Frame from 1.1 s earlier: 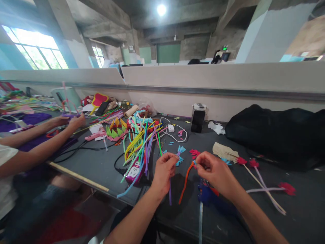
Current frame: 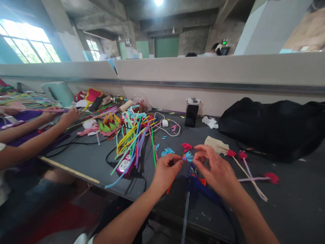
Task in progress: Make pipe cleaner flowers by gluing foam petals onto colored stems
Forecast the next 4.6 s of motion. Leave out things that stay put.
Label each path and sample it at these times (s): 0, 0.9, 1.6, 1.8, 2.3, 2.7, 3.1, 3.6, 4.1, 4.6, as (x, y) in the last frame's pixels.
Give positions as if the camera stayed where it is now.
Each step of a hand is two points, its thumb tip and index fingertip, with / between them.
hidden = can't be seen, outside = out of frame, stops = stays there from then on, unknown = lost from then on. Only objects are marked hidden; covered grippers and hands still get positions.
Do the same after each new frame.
purple pipe cleaner flower with blue petals: (176, 169) (178, 169) (177, 168) (176, 168) (170, 174) (161, 165) (158, 165) (158, 166) (162, 168) (166, 171)
left hand: (185, 161)/(185, 162) (184, 165)/(187, 165) (184, 166)/(186, 165) (185, 163)/(185, 164) (181, 158)/(180, 160) (167, 148)/(168, 150) (163, 147)/(164, 149) (165, 149)/(166, 151) (170, 152)/(170, 154) (176, 156)/(174, 158)
right hand: (197, 160)/(195, 149) (198, 161)/(194, 152) (196, 160)/(194, 154) (196, 160)/(196, 151) (202, 158)/(200, 155) (190, 158)/(188, 159) (174, 151)/(171, 152) (178, 150)/(173, 151) (185, 147)/(182, 148) (187, 153)/(185, 148)

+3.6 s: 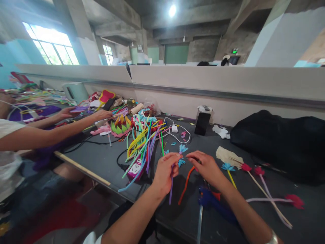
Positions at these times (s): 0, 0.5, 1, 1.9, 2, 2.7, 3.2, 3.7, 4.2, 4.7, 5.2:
purple pipe cleaner flower with blue petals: (173, 174) (177, 176) (181, 180) (181, 181) (181, 181) (181, 181) (180, 180) (179, 180) (186, 178) (189, 177) (190, 177)
left hand: (181, 156)/(181, 158) (185, 160)/(184, 161) (192, 164)/(189, 166) (193, 166)/(191, 169) (193, 167)/(192, 169) (195, 168)/(193, 169) (192, 162)/(192, 166) (186, 159)/(188, 163) (197, 168)/(196, 173) (199, 173)/(201, 177) (200, 174)/(201, 177)
right hand: (192, 158)/(186, 158) (202, 156)/(198, 157) (204, 163)/(202, 158) (202, 163)/(201, 160) (202, 164)/(201, 161) (202, 164)/(202, 162) (205, 164)/(204, 161) (215, 188)/(217, 183) (216, 179)/(212, 167) (210, 174)/(205, 170) (209, 173)/(207, 172)

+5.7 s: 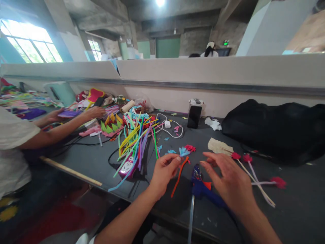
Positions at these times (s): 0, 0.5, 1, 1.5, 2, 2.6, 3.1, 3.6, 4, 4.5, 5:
purple pipe cleaner flower with blue petals: (172, 167) (168, 175) (171, 179) (173, 182) (172, 182) (172, 182) (172, 182) (172, 182) (168, 181) (161, 163) (161, 164)
blue hot glue gun: (199, 185) (200, 186) (224, 168) (211, 167) (206, 167) (206, 168) (206, 168) (206, 167) (204, 167) (200, 175) (200, 184)
left hand: (182, 159)/(183, 161) (173, 153)/(176, 154) (176, 155)/(178, 157) (177, 156)/(180, 159) (178, 156)/(180, 159) (178, 156)/(180, 159) (177, 156)/(180, 159) (177, 156)/(179, 159) (174, 155)/(177, 159) (163, 146)/(165, 146) (164, 146)/(166, 148)
right hand: (204, 165)/(204, 157) (209, 194)/(206, 189) (226, 175)/(215, 176) (212, 175)/(201, 177) (206, 176)/(201, 182) (206, 177)/(200, 177) (206, 177)/(199, 177) (205, 177)/(199, 174) (207, 178)/(202, 176) (207, 183)/(206, 175) (196, 164)/(196, 164)

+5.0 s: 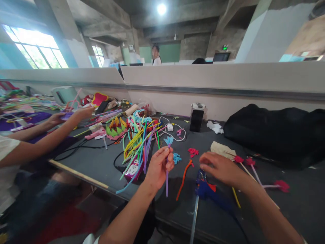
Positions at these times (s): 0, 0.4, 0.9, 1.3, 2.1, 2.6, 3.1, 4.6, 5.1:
purple pipe cleaner flower with blue petals: (167, 167) (169, 168) (180, 176) (188, 190) (189, 192) (187, 192) (186, 194) (184, 185) (172, 170)
left hand: (170, 149)/(172, 151) (172, 150)/(175, 152) (183, 156)/(186, 158) (194, 163)/(197, 167) (198, 168)/(198, 172) (197, 170)/(197, 173) (196, 172)/(197, 175) (192, 165)/(190, 169) (177, 151)/(180, 153)
right hand: (201, 167)/(201, 167) (176, 153)/(176, 150) (203, 163)/(207, 164) (212, 163)/(208, 158) (206, 164)/(203, 164) (204, 165)/(202, 165) (204, 166)/(203, 167) (207, 165)/(202, 165) (191, 160)/(189, 162)

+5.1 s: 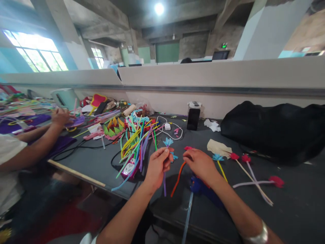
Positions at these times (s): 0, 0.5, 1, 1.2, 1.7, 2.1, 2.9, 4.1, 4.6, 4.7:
purple pipe cleaner flower with blue petals: (165, 167) (165, 166) (176, 170) (176, 171) (176, 172) (176, 172) (167, 162) (172, 174) stops
left hand: (170, 149)/(174, 151) (176, 155)/(179, 158) (187, 165)/(189, 162) (186, 166)/(189, 163) (185, 169)/(190, 163) (184, 168)/(190, 166) (174, 156)/(177, 160) (183, 158)/(183, 164) (188, 165)/(182, 168) (185, 162)/(181, 166)
right hand: (185, 158)/(183, 160) (190, 150)/(184, 143) (198, 161)/(192, 155) (197, 162)/(192, 157) (193, 163)/(190, 160) (194, 162)/(192, 162) (198, 157)/(195, 154) (189, 166)/(190, 166) (189, 168)/(189, 166) (194, 165)/(192, 161)

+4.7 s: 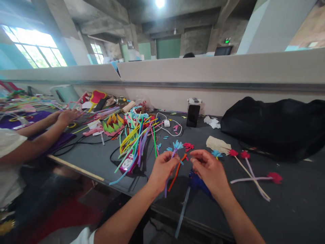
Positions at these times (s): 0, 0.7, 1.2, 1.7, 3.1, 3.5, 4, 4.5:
purple pipe cleaner flower with blue petals: (169, 169) (169, 169) (173, 173) (175, 168) (175, 168) (175, 168) (172, 174) (168, 180)
left hand: (182, 158)/(178, 161) (180, 155)/(180, 162) (184, 159)/(186, 164) (183, 162)/(186, 167) (185, 164)/(185, 173) (184, 164)/(183, 175) (179, 153)/(183, 162) (177, 156)/(179, 160)
right hand: (191, 160)/(190, 157) (190, 159)/(191, 160) (194, 161)/(193, 163) (193, 162)/(192, 163) (196, 163)/(194, 164) (195, 163)/(193, 164) (211, 156)/(210, 156) (200, 166)/(201, 171)

